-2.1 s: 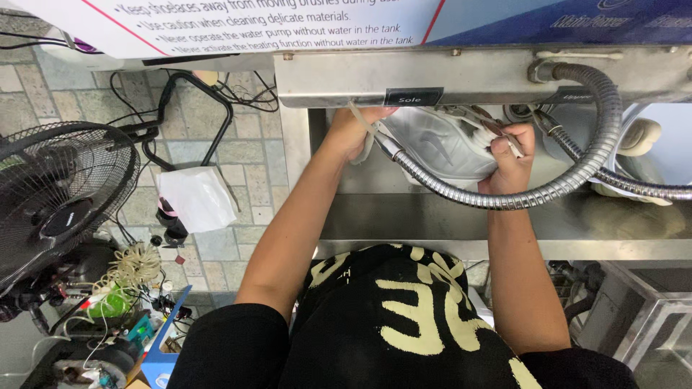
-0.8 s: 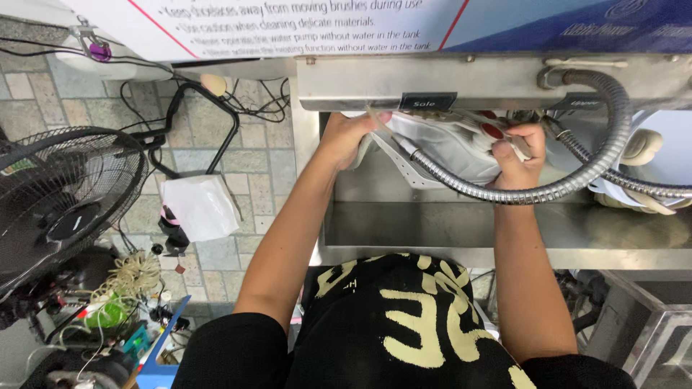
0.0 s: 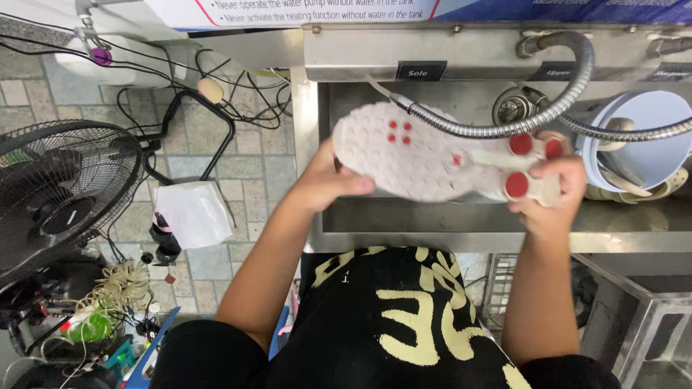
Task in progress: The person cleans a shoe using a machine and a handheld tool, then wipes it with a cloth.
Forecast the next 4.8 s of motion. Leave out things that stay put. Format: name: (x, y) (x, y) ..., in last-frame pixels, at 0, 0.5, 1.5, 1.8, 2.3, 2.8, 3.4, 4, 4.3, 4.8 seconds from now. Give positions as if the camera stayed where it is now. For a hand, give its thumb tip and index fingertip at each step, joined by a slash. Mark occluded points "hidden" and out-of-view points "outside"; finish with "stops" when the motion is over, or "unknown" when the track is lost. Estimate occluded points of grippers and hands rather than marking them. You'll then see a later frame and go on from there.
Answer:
white and grey sneaker with red sole pads: (449, 157) (505, 220) (487, 227) (466, 204) (386, 129) (384, 122) (385, 124) (390, 124) (388, 124) (384, 122)
left hand: (368, 184)/(377, 129) (388, 240)/(407, 169) (367, 201)/(364, 153) (354, 170)/(360, 121) (328, 73)/(374, 74) (360, 56)/(381, 56) (361, 56)/(386, 56) (353, 52)/(384, 50) (349, 54)/(384, 52) (340, 48)/(386, 50)
right hand: (512, 201)/(542, 168) (543, 252)/(608, 223) (530, 273)/(586, 255) (502, 259)/(558, 230) (388, 177)/(415, 156) (364, 113)/(401, 99) (367, 102)/(414, 98) (367, 109)/(414, 104) (368, 105)/(413, 100) (355, 134)/(399, 124)

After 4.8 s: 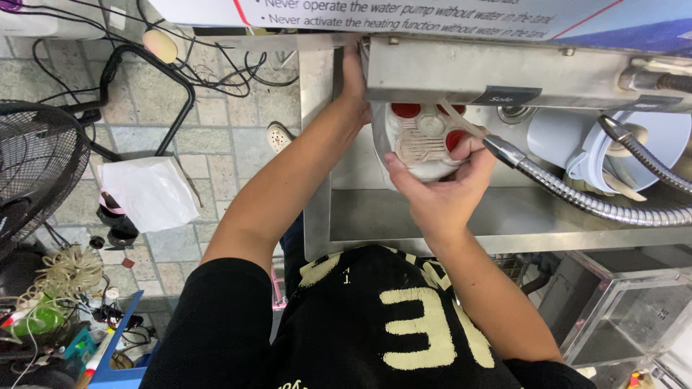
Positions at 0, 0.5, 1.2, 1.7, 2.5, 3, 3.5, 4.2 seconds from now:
white and grey sneaker with red sole pads: (416, 132) (418, 132) (423, 143) (476, 222) (411, 173) (435, 139) (441, 158) (442, 161)
left hand: (357, 29)/(411, 35) (357, 33)/(400, 37) (348, 58)/(386, 58) (368, 188)/(382, 153) (424, 247)/(397, 196) (458, 175)/(436, 155) (468, 207)/(450, 181) (466, 220)/(446, 191)
right hand: (394, 155)/(455, 152) (411, 126)/(468, 120) (428, 206)/(492, 192) (541, 297)/(613, 272) (454, 105)/(426, 94) (443, 73)/(411, 67) (442, 81)/(411, 75) (445, 82)/(413, 76)

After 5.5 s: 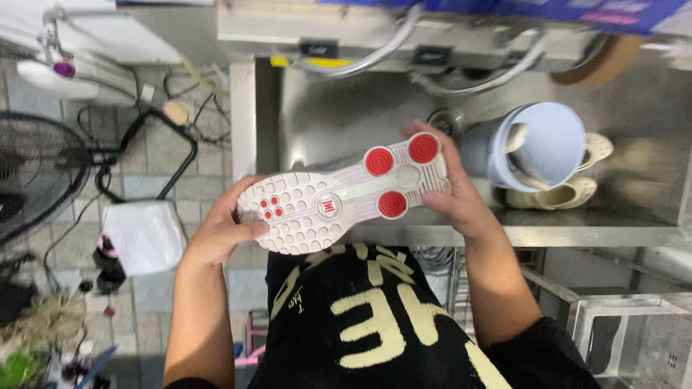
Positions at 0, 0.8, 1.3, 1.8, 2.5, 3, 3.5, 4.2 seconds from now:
white and grey sneaker with red sole pads: (344, 197) (444, 257) (341, 229) (315, 213) (260, 200) (246, 208) (251, 209) (264, 196)
dark metal tweezers: hidden hidden hidden hidden (389, 179) (282, 190) (283, 192) (316, 202)
left hand: (268, 231)/(272, 183) (392, 297)/(448, 220) (334, 255)/(340, 213) (330, 241)/(322, 192) (267, 226)/(259, 179) (267, 223)/(263, 182) (270, 225)/(268, 186) (277, 217)/(269, 181)
right hand: (440, 194)/(424, 125) (487, 266)/(494, 233) (626, 137)/(622, 133) outside (409, 199)/(395, 185) (284, 193)/(285, 188) (293, 195)/(288, 190) (316, 209)/(316, 206)

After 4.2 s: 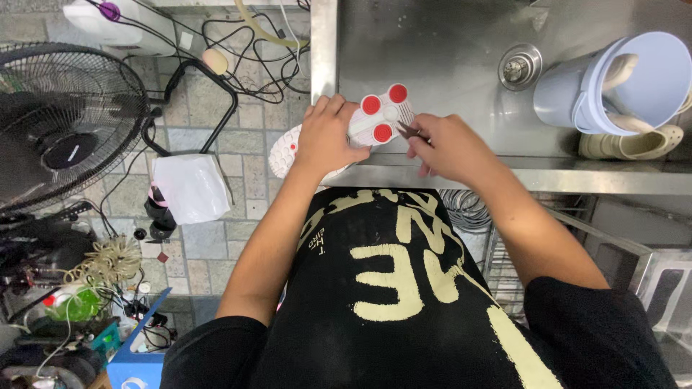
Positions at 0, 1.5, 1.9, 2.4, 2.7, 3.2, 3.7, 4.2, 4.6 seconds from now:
dark metal tweezers: (412, 132) (403, 126) (412, 114) (409, 125) (402, 129) (393, 113) (395, 113) (401, 123) (401, 125)
right hand: (413, 139)/(411, 137) (402, 133)/(398, 125) (412, 119)/(407, 109) (406, 130)/(403, 119) (396, 132)/(393, 120) (402, 121)/(395, 117) (402, 110)/(393, 116) (418, 123)/(407, 125) (416, 128)/(411, 128)

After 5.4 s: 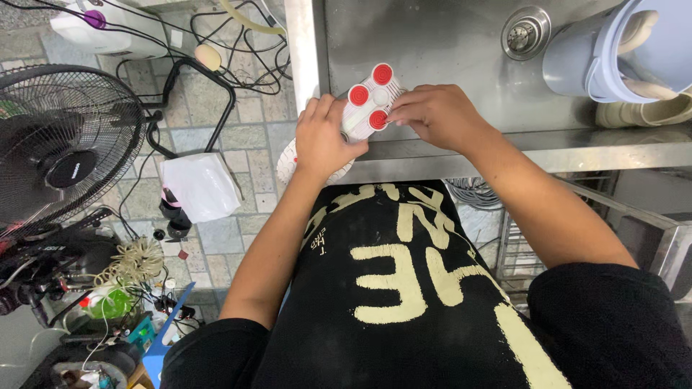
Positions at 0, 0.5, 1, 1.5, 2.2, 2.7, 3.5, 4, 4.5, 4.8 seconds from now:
white and grey sneaker with red sole pads: (350, 121) (348, 121) (350, 123) (349, 121) (378, 83) (403, 79) (584, 134) (569, 322) outside outside
dark metal tweezers: (389, 120) (388, 124) (426, 88) (434, 104) (657, 73) hidden hidden hidden hidden hidden
left hand: (361, 141)/(347, 104) (361, 140)/(348, 104) (361, 145)/(347, 109) (360, 143)/(345, 106) (388, 65)/(377, 51) (401, 58)/(392, 63) (505, 165)/(535, 114) (571, 326)/(616, 342) (449, 227)/(457, 208) (423, 262)/(413, 245)
right hand: (403, 123)/(390, 121) (397, 135)/(386, 128) (419, 92)/(423, 72) (434, 113)/(429, 104) (616, 82)/(652, 58) unknown

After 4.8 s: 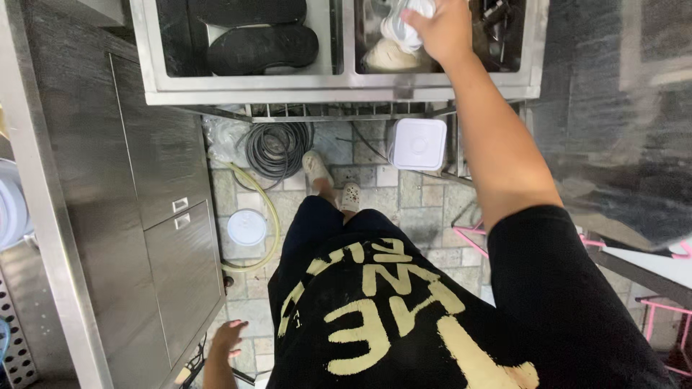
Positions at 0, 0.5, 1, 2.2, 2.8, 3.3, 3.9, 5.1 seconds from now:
white and grey sneaker with red sole pads: (409, 19) outside outside (15, 349) outside outside outside outside
left hand: (249, 320)/(243, 318) (251, 253)/(250, 249) (303, 280)/(299, 276) (131, 372)/(134, 353) outside outside outside outside
right hand: (401, 17)/(412, 10) (384, 21)/(395, 22) outside (23, 371)/(25, 319) outside outside outside outside

